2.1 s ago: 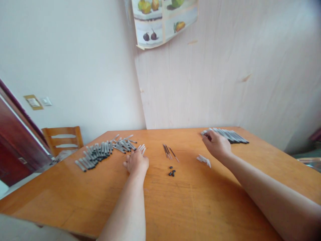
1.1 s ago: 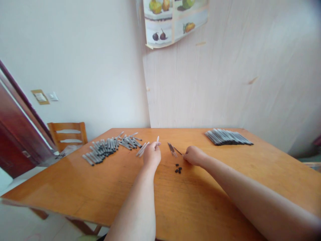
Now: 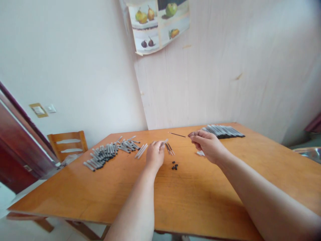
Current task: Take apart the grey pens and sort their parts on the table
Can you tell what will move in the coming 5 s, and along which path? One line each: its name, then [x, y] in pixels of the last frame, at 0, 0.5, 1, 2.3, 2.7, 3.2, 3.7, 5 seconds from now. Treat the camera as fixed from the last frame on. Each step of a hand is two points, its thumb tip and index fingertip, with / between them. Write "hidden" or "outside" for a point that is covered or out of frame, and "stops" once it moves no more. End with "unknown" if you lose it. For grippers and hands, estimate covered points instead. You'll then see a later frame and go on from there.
grey pen barrel: [164, 143] [165, 143] [164, 147] [168, 147] [172, 147] [173, 148] [173, 149] [177, 152]
thin black ink refill: [180, 135] [181, 141] [180, 145] hidden hidden hidden hidden hidden
small black end plug: [177, 165] [177, 165] [177, 165] [182, 158] [182, 144] [181, 145] [181, 147] hidden
left hand: [163, 146]/[165, 143] [161, 147]/[163, 144] [164, 149]/[167, 146] [168, 149]/[170, 146] [171, 151]/[174, 148] [171, 152]/[175, 149] [172, 152]/[176, 149] [175, 155]/[177, 153]
right hand: [191, 138]/[191, 137] [193, 140]/[194, 136] [191, 141]/[193, 140] [184, 159]/[181, 158] [183, 145]/[183, 143] [182, 147]/[183, 145] [182, 147]/[182, 146] [184, 146]/[187, 152]

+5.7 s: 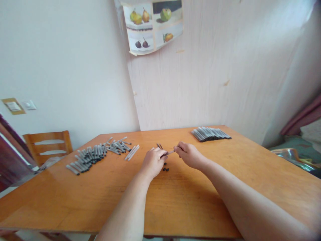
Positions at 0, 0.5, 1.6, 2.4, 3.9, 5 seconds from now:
grey pen barrel: [169, 153] [171, 152] [173, 150] [173, 153] [156, 146] [151, 144]
small black end plug: hidden hidden hidden hidden [154, 134] [141, 137]
clear pen cap: hidden hidden hidden hidden [197, 156] [173, 151]
left hand: [167, 157]/[169, 156] [170, 155]/[172, 157] [172, 155]/[172, 158] [174, 157]/[173, 159] [158, 146]/[158, 147] [155, 144]/[153, 145]
right hand: [175, 148]/[178, 154] [177, 146]/[178, 151] [177, 142]/[180, 148] [177, 142]/[179, 148] [199, 158]/[200, 160] [177, 154]/[177, 151]

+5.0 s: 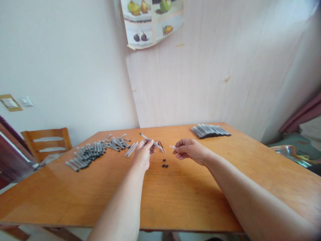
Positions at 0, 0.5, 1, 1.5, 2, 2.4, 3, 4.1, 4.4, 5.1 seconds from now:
grey pen barrel: [150, 141] [153, 142] [156, 143] [157, 143] [157, 143] [157, 143] [158, 143] [165, 142] [166, 146] [206, 128]
small black end plug: [140, 134] [142, 135] [145, 136] [145, 137] [145, 138] [145, 139] [146, 137] [170, 134] hidden hidden
left hand: [154, 141]/[152, 142] [157, 141]/[155, 142] [160, 143]/[158, 143] [161, 143]/[159, 143] [162, 142]/[159, 143] [162, 143]/[160, 143] [162, 142]/[160, 143] [166, 147]/[167, 143] [163, 148]/[166, 145] [153, 144]/[151, 140]
right hand: [176, 151]/[177, 148] [172, 155]/[171, 153] [171, 155]/[170, 152] [170, 151]/[171, 150] [170, 149]/[171, 149] [171, 150]/[171, 150] [170, 150]/[171, 151] [177, 137]/[175, 140] [176, 145]/[176, 147] [207, 128]/[207, 132]

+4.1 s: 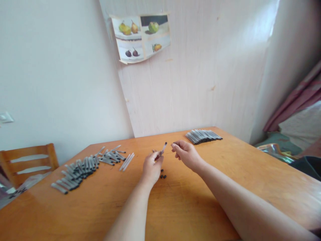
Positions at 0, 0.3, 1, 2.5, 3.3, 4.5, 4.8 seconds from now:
grey pen barrel: [161, 152] [163, 156] [199, 134] hidden hidden hidden hidden
grey pen barrel: [129, 162] [129, 162] [129, 162] [129, 162] [131, 159] [136, 155] [137, 153]
left hand: [163, 157]/[164, 153] [160, 158]/[163, 155] [149, 155]/[148, 151] [147, 155]/[146, 153] [131, 164]/[129, 161] [141, 153]/[141, 153] [141, 152]/[140, 150]
right hand: [173, 146]/[172, 149] [172, 154]/[173, 156] [200, 135]/[201, 138] [201, 140]/[201, 141] [190, 138]/[189, 138] [183, 143]/[182, 144] [174, 153]/[173, 155]

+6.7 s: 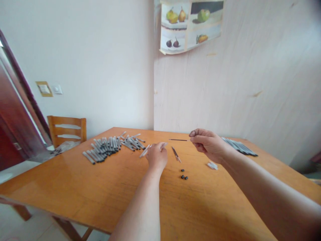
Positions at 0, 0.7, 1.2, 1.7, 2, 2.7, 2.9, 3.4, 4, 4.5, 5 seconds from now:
grey pen barrel: [162, 145] [165, 146] [169, 148] [169, 148] [170, 148] [177, 151] [178, 151] [179, 152] [181, 153] stops
small black end plug: [186, 178] [186, 178] [186, 178] [186, 178] [188, 171] [187, 149] [186, 150] [185, 152] [186, 152] [182, 147] [178, 143]
left hand: [163, 149]/[166, 145] [164, 151]/[169, 147] [168, 152]/[173, 148] [169, 151]/[173, 148] [169, 152]/[173, 147] [176, 155]/[180, 151] [176, 155]/[181, 152] [177, 155]/[182, 153] [181, 157]/[186, 154] [181, 157]/[186, 154] [183, 158]/[187, 156]
right hand: [191, 140]/[192, 137] [189, 143]/[190, 141] [189, 144]/[190, 148] [190, 179]/[187, 176] [191, 171]/[189, 171] [188, 151]/[188, 149] [188, 152]/[187, 149] [187, 152]/[186, 150] [187, 151]/[188, 154] [188, 149]/[190, 155] [188, 150]/[191, 156]

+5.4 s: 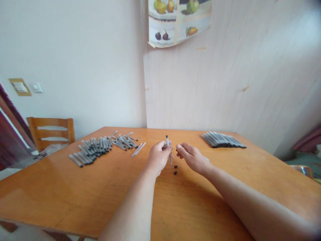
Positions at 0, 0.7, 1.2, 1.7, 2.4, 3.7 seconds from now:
grey pen barrel: [169, 147] [166, 145] [168, 145] [168, 145] [167, 145] [162, 144]
small black end plug: [167, 137] hidden hidden hidden hidden [151, 135]
left hand: [173, 147]/[173, 144] [160, 138]/[159, 139] [158, 139]/[158, 137] [157, 138]/[158, 136] [157, 137]/[157, 137] [162, 140]/[161, 139]
right hand: [178, 147]/[178, 154] [173, 154]/[176, 155] [176, 149]/[177, 154] [176, 149]/[178, 155] [176, 151]/[176, 154] [178, 154]/[178, 156]

